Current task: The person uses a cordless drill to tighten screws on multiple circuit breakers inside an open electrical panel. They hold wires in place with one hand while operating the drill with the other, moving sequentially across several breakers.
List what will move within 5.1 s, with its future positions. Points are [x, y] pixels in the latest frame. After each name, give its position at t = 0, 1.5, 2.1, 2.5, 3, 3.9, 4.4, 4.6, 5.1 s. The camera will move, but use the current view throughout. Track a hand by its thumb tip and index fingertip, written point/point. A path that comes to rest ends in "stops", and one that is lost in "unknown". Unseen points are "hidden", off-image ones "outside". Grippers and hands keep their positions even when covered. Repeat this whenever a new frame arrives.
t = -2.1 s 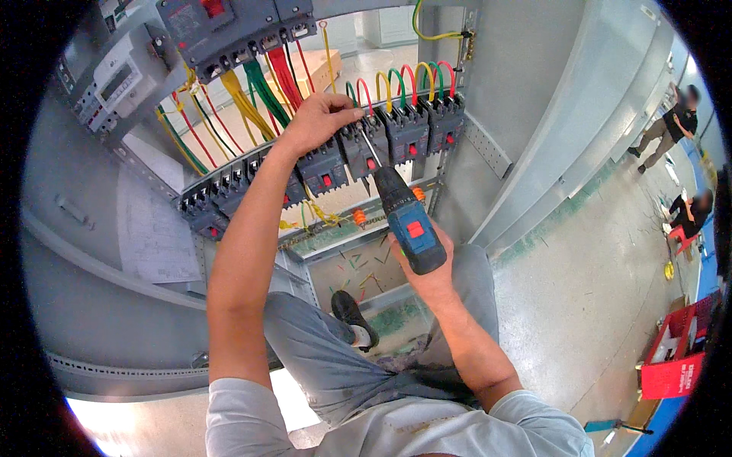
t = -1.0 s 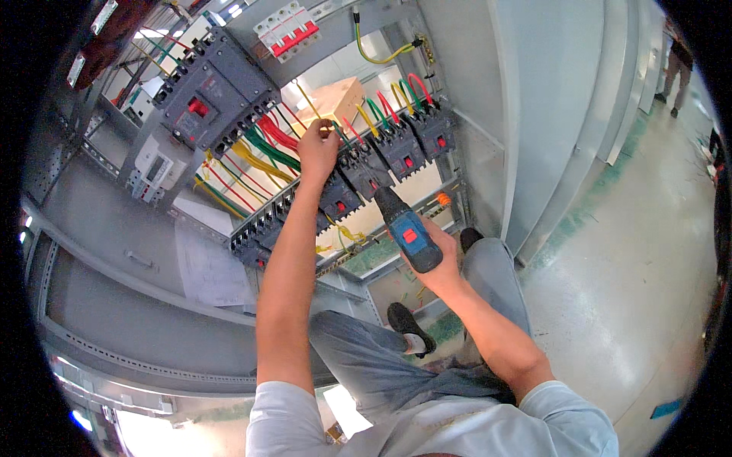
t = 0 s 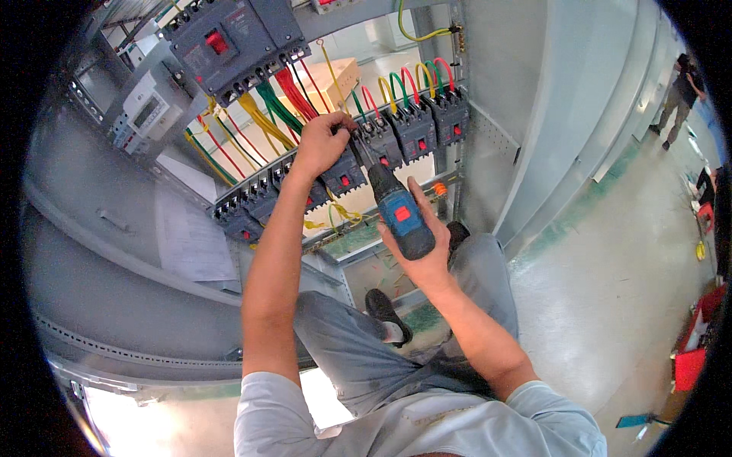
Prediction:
blue and black cordless drill: [399, 209] [433, 223] [437, 228] [441, 229] [444, 227] [434, 227] [424, 222] [420, 222] [409, 215]
yellow wire with ring terminal: [332, 75] [327, 66] [338, 75] [346, 91] [341, 85] [343, 101] [347, 102] stops
left hand: [343, 133]/[348, 126] [306, 59]/[339, 80] [328, 61]/[344, 82] [329, 81]/[341, 90] [332, 70]/[345, 82] [355, 114]/[352, 106] [360, 121]/[355, 116] stops
right hand: [388, 227]/[412, 181] [413, 234]/[443, 191] [416, 240]/[447, 194] [420, 241]/[452, 197] [422, 238]/[453, 196] [412, 243]/[435, 200] [404, 238]/[426, 194] [402, 239]/[425, 192] [397, 236]/[417, 186]

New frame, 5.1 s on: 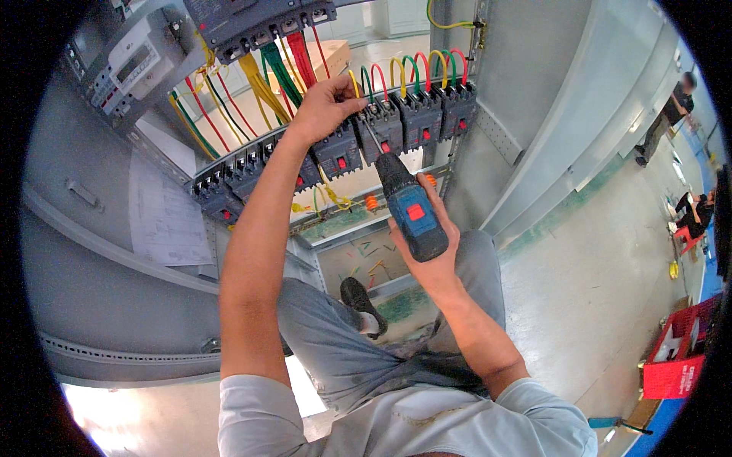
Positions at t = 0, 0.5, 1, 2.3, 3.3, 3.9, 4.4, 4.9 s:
blue and black cordless drill: [411, 206] [412, 207] [410, 201] [434, 218] [427, 219] [420, 231] [411, 229] [391, 210]
yellow wire with ring terminal: [353, 83] [353, 81] [354, 80] [337, 84] [353, 87] stops
red wire with ring terminal: [321, 53] [321, 53] [321, 53] [321, 53] [321, 71] [336, 91] [331, 89] [335, 84]
left hand: [362, 104]/[360, 97] [363, 103]/[360, 94] [361, 100]/[358, 91] [349, 87]/[342, 73] [322, 49]/[330, 77] [348, 100]/[342, 95] [349, 107]/[333, 92] [347, 101]/[333, 86]
right hand: [395, 227]/[422, 177] [394, 231]/[405, 206] [389, 228]/[400, 205] [418, 237]/[427, 219] [409, 242]/[415, 226] [400, 252]/[406, 237] [389, 247]/[401, 225] [372, 227]/[397, 187]

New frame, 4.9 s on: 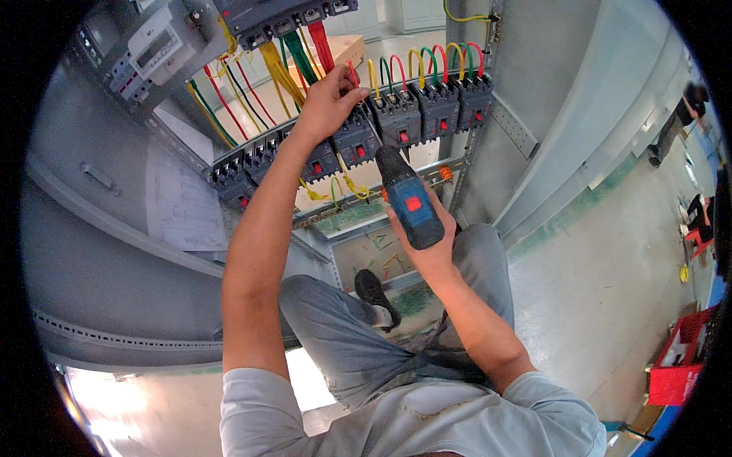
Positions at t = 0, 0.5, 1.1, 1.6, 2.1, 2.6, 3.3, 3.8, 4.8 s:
blue and black cordless drill: [409, 198] [402, 195] [401, 213] [405, 214] [407, 211] [399, 207] [397, 204] [385, 198] [414, 209]
green wire with ring terminal: [324, 43] [324, 43] [324, 43] [324, 43] [324, 43] [324, 43] [324, 43] [324, 43] [325, 83]
left hand: [366, 91]/[351, 76] [365, 92]/[349, 78] [363, 95]/[354, 83] [360, 97]/[348, 91] [362, 102]/[352, 98] [362, 101]/[347, 100] [363, 99]/[350, 99] [352, 80]/[341, 74] [324, 73]/[312, 82]
right hand: [391, 214]/[415, 175] [387, 214]/[412, 167] [388, 226]/[416, 182] [393, 226]/[420, 183] [393, 225]/[421, 179] [391, 224]/[403, 193] [385, 219]/[398, 189] [381, 214]/[397, 178] [402, 227]/[420, 200]

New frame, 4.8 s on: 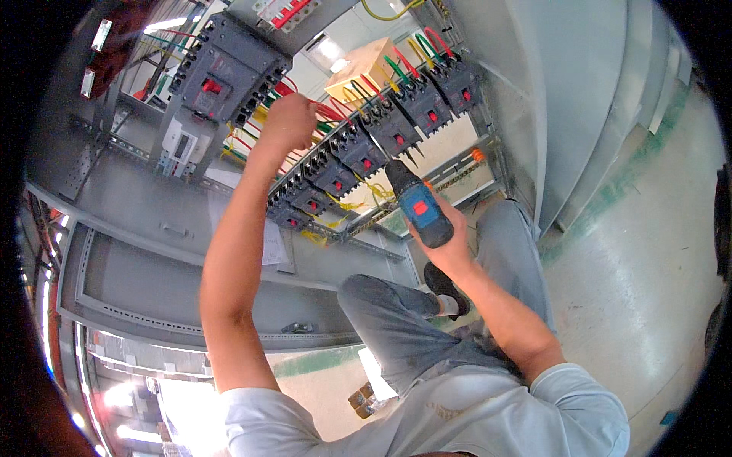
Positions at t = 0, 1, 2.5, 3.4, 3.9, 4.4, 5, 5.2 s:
blue and black cordless drill: [419, 203] [424, 213] [416, 209] [393, 202] [398, 202] [404, 210] stops
green wire with ring terminal: [320, 118] [324, 118] [332, 117] [333, 110] stops
left hand: [317, 110]/[312, 119] [336, 120]/[341, 114] [347, 132]/[345, 128] [345, 121]/[342, 111] [344, 121]/[339, 114] [344, 123]/[344, 119] [344, 120]/[338, 111] [345, 122]/[338, 111]
right hand: [411, 221]/[423, 193] [409, 235]/[417, 216] [402, 228]/[408, 207] [383, 218]/[395, 175] [389, 219]/[397, 177] [398, 225]/[404, 179] [403, 224]/[409, 181] [403, 224]/[410, 181]

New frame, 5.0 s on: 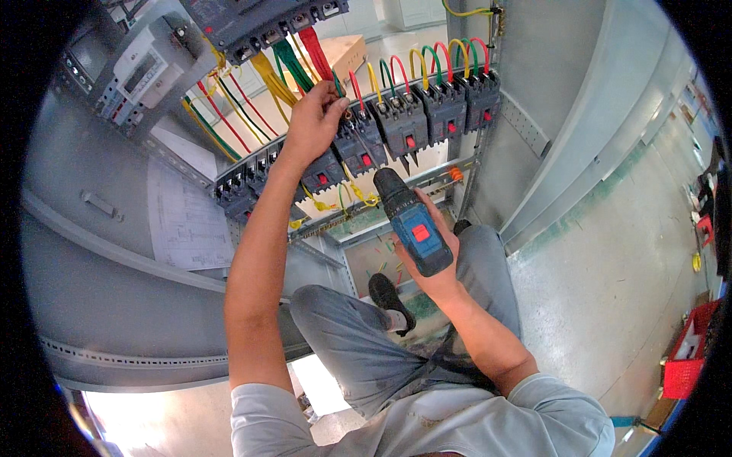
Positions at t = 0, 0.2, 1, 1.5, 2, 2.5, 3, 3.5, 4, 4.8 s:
blue and black cordless drill: [414, 223] [414, 224] [404, 217] [398, 218] [395, 217] [350, 237] [422, 230] [451, 226] [451, 223] [473, 230]
left hand: [345, 102]/[338, 90] [346, 105]/[338, 90] [347, 110]/[340, 98] [349, 109]/[342, 95] [348, 111]/[342, 102] [306, 110]/[301, 102] [293, 104]/[284, 98] [249, 103]/[236, 105] [254, 104]/[253, 106] [302, 75]/[304, 70]
right hand: [401, 238]/[421, 191] [401, 238]/[422, 191] [393, 233]/[419, 181] [390, 238]/[400, 210] [381, 237]/[391, 210] [343, 260]/[370, 204] [410, 257]/[420, 226] [436, 249]/[441, 229] [432, 247]/[439, 228] [451, 249]/[456, 242]

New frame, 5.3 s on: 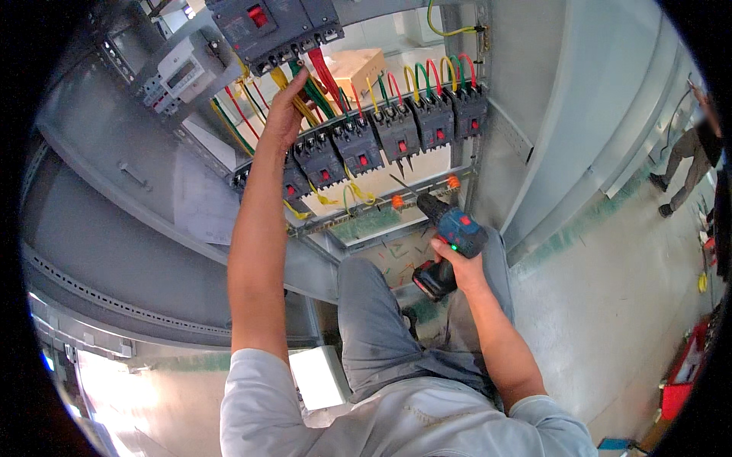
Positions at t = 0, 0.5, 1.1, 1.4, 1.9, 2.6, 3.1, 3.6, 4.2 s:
blue and black cordless drill: [454, 228] [455, 226] [461, 225] [465, 227] [459, 231] [459, 233] [421, 229] [393, 225] [367, 213]
yellow wire with ring terminal: hidden hidden hidden [316, 99] [329, 108] [330, 107] stops
left hand: [295, 69]/[312, 74] [288, 64]/[310, 79] [305, 68]/[333, 107] [304, 86]/[334, 100] [338, 122]/[338, 101] [340, 127]/[330, 112] [339, 122]/[334, 117] [335, 114]/[333, 115] [334, 115]/[331, 114]
right hand: [434, 244]/[441, 238] [437, 242]/[444, 235] [441, 239]/[449, 235] [443, 243]/[451, 237] [439, 247]/[446, 240] [440, 249]/[444, 242] [395, 251]/[407, 224] [371, 239]/[391, 201] [358, 227]/[376, 180]

